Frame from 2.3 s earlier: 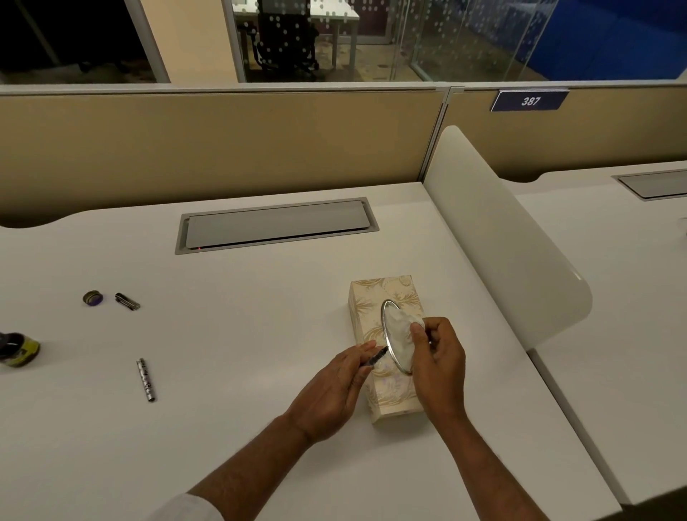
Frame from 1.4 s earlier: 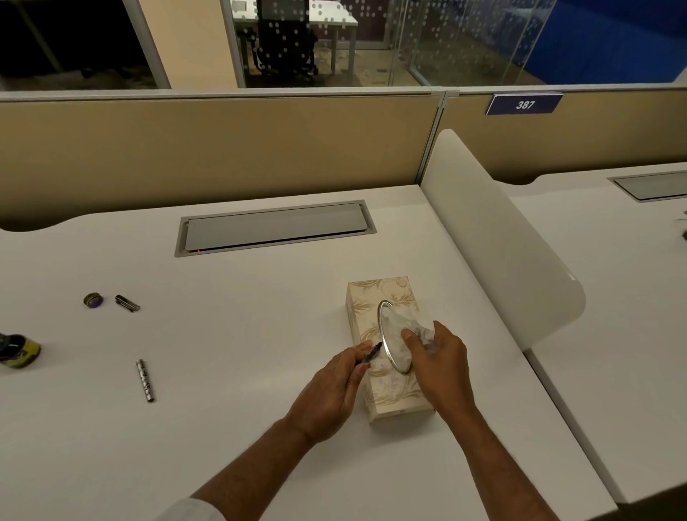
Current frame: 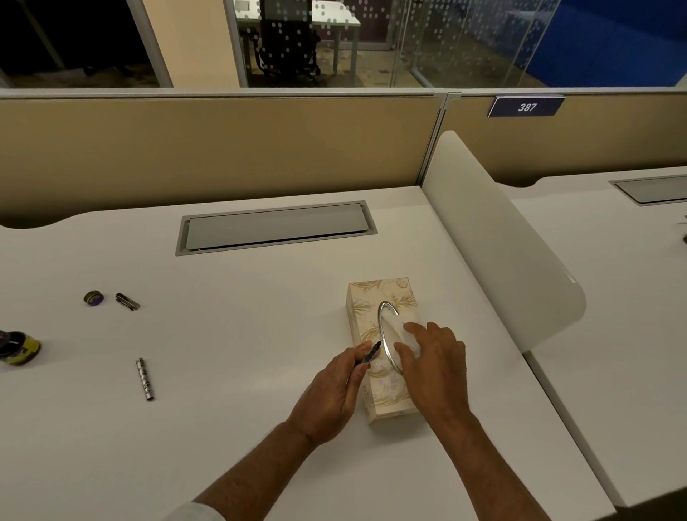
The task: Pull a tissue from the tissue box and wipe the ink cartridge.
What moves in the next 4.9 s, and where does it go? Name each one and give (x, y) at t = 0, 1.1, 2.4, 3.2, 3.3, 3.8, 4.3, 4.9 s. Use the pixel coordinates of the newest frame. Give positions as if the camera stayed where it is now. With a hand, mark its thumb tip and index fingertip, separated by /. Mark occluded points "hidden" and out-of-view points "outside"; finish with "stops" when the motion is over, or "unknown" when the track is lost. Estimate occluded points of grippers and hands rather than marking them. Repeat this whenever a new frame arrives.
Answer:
white tissue: (398, 333) (397, 333) (409, 308) (335, 332) (321, 336) (217, 369) (70, 460) outside
black and red ink cartridge with nib: (371, 352) (372, 354) (372, 352) (299, 345) (287, 355) (157, 415) outside outside
left hand: (365, 366)/(373, 346) (365, 367)/(371, 344) (365, 364)/(375, 345) (291, 342)/(316, 338) (278, 351)/(303, 348) (148, 423)/(186, 406) outside/(29, 472) outside
right hand: (398, 344)/(408, 327) (408, 336)/(408, 333) (424, 301)/(420, 299) (368, 321)/(358, 305) (348, 327)/(346, 298) (236, 348)/(235, 326) (82, 388)/(72, 379) outside/(26, 436)

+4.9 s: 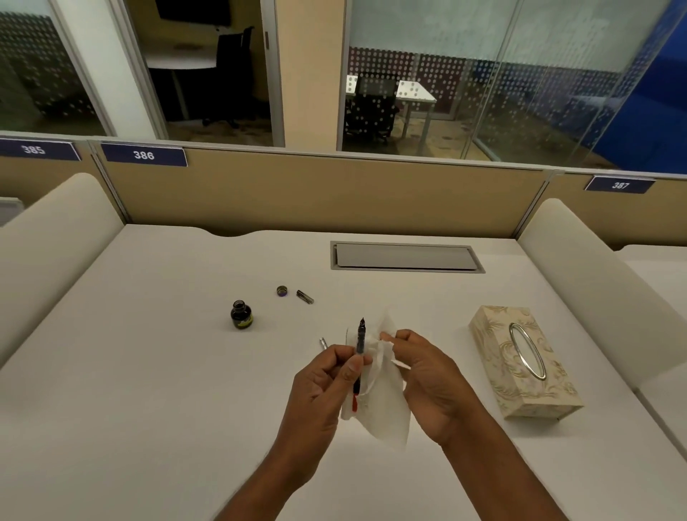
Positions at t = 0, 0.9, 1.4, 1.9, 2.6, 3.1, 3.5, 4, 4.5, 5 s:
white tissue: (381, 385) (439, 398) (396, 386) (344, 332) (339, 347) (357, 353) (365, 348) (375, 321) (366, 326) (359, 324)
black and red ink cartridge with nib: (359, 361) (414, 369) (370, 355) (320, 344) (315, 382) (335, 391) (337, 386) (343, 355) (354, 336) (354, 334)
left hand: (356, 358)/(371, 361) (419, 363)/(428, 370) (371, 349)/(385, 354) (321, 335)/(333, 337) (324, 344)/(338, 352) (347, 348)/(361, 356) (351, 345)/(367, 357) (342, 342)/(358, 355) (352, 339)/(366, 344) (354, 336)/(365, 335)
right hand: (379, 338)/(375, 344) (429, 343)/(417, 341) (388, 341)/(383, 343) (345, 303)/(336, 303) (349, 316)/(334, 303) (362, 319)/(344, 314) (367, 314)/(353, 314) (390, 291)/(377, 283) (378, 298)/(362, 292) (372, 312)/(354, 300)

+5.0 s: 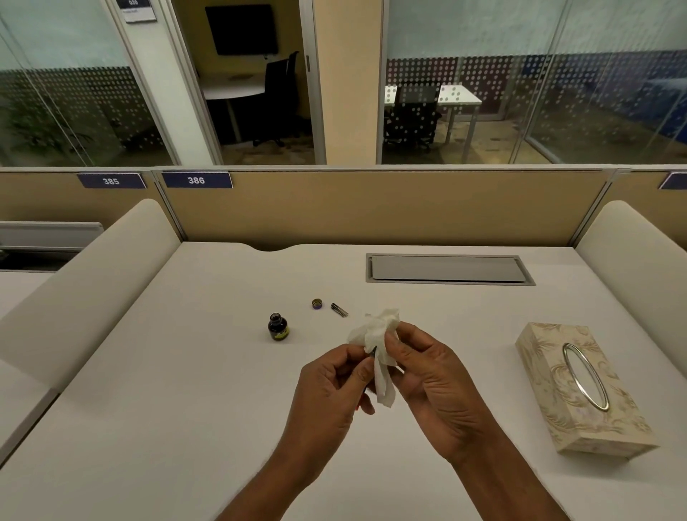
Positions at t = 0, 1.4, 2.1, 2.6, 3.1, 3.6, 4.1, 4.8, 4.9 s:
white tissue: (378, 344) (406, 354) (398, 358) (397, 371) (393, 373) (384, 371) (388, 362) (406, 353) (402, 355)
black and red ink cartridge with nib: (372, 354) (388, 359) (384, 378) (368, 405) (370, 397) (372, 390) (374, 383) (364, 374) (352, 392)
left hand: (372, 356)/(385, 355) (381, 377)/(384, 377) (385, 388)/(389, 385) (397, 406)/(387, 397) (385, 391)/(398, 393) (376, 391)/(386, 391) (372, 388)/(381, 395) (358, 386)/(365, 394) (353, 382)/(363, 388)
right hand: (390, 333)/(374, 319) (422, 337)/(402, 328) (411, 361)/(387, 336) (408, 363)/(391, 347) (404, 366)/(393, 351) (391, 370)/(383, 360) (398, 356)/(391, 343) (420, 341)/(417, 326) (414, 347)/(410, 328)

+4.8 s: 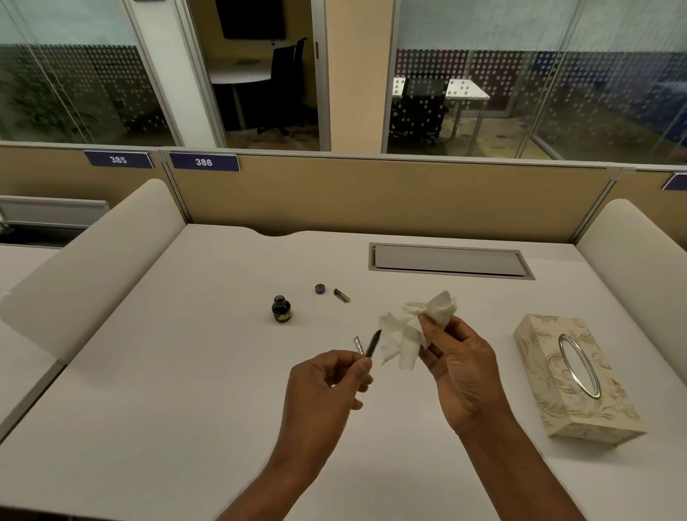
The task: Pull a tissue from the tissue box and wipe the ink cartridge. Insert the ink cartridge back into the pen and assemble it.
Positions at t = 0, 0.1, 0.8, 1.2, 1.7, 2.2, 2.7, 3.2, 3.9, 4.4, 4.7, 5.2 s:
white tissue: (410, 331) (406, 332) (340, 362) (305, 392) (310, 379) (312, 384) (311, 377) (307, 362) (320, 354) (335, 361) (344, 365) (336, 359)
black and red ink cartridge with nib: (370, 348) (358, 365) (328, 340) (305, 362) (311, 346) (316, 348) (319, 345) (307, 336) (315, 319) (327, 319) (334, 309) (322, 311)
silver pen barrel: (359, 345) (359, 345) (359, 345) (359, 345) (359, 345) (359, 345) (358, 344) (337, 339) (344, 346) (356, 349) (357, 336) (354, 338)
left hand: (364, 359)/(371, 367) (359, 355)/(369, 361) (324, 333)/(340, 324) (302, 354)/(313, 350) (306, 341)/(318, 338) (317, 336)/(319, 344) (316, 345)/(320, 340) (304, 331)/(310, 331) (312, 314)/(323, 309) (326, 316)/(340, 311) (340, 323)/(354, 320) (337, 317)/(351, 311)
right hand: (425, 320)/(422, 306) (419, 324)/(415, 308) (343, 359)/(346, 364) (316, 406)/(298, 396) (315, 385)/(320, 385) (365, 359)/(369, 355) (362, 355)/(366, 360) (347, 360)/(347, 358) (359, 369)/(359, 367) (369, 368)/(367, 367) (366, 355)/(364, 350) (362, 351)/(357, 348)

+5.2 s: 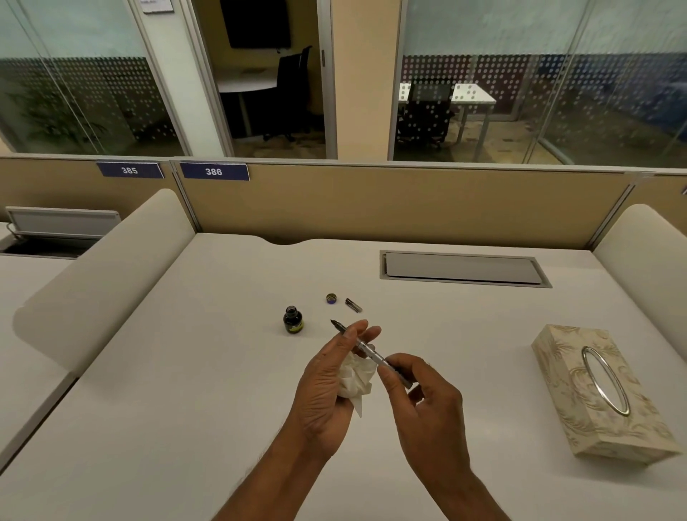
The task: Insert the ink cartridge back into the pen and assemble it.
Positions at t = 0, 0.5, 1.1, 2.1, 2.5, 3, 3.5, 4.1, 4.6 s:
white tissue: (356, 378) (357, 381) (354, 385) (345, 385) (343, 380) (338, 379) (334, 380) (332, 379) (316, 380)
black and red ink cartridge with nib: (340, 328) (341, 331) (338, 331) (330, 333) (329, 331) (323, 330) (324, 332) (327, 337) (329, 334)
silver pen barrel: (377, 358) (372, 357) (365, 355) (366, 361) (370, 359) (351, 354) (348, 357) (344, 359) (338, 353)
left hand: (357, 334)/(370, 327) (353, 337)/(372, 327) (349, 338)/(369, 330) (341, 340)/(361, 333) (337, 333)/(358, 330) (332, 336)/(351, 329) (335, 341)/(347, 333) (337, 343)/(350, 343) (323, 355)/(326, 347)
right hand: (383, 370)/(379, 367) (384, 359)/(379, 372) (376, 356)/(370, 367) (366, 354)/(360, 367) (364, 355)/(367, 363) (359, 353)/(355, 370) (355, 364)/(348, 382) (352, 364)/(350, 376) (338, 359)/(339, 365)

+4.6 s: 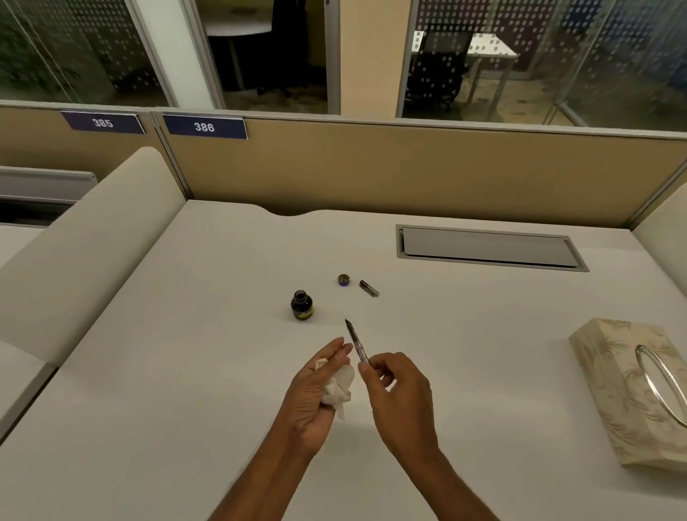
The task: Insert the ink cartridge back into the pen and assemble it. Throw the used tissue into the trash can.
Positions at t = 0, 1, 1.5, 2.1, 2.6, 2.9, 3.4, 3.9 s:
white tissue: (337, 387) (321, 387) (320, 390) (319, 396) (330, 409) (372, 444) outside outside
black and red ink cartridge with nib: (351, 331) (359, 344) stops
silver pen barrel: (363, 356) (369, 367) stops
left hand: (345, 358)/(347, 347) (324, 365)/(328, 348) (325, 369)/(327, 352) (323, 374)/(326, 356) (333, 385)/(339, 368) (378, 417)/(389, 397) outside outside
right hand: (364, 364)/(366, 372) (368, 371)/(370, 376) (365, 366)/(369, 370) (362, 376)/(379, 363) (358, 396)/(373, 381) (390, 438)/(392, 429) outside outside

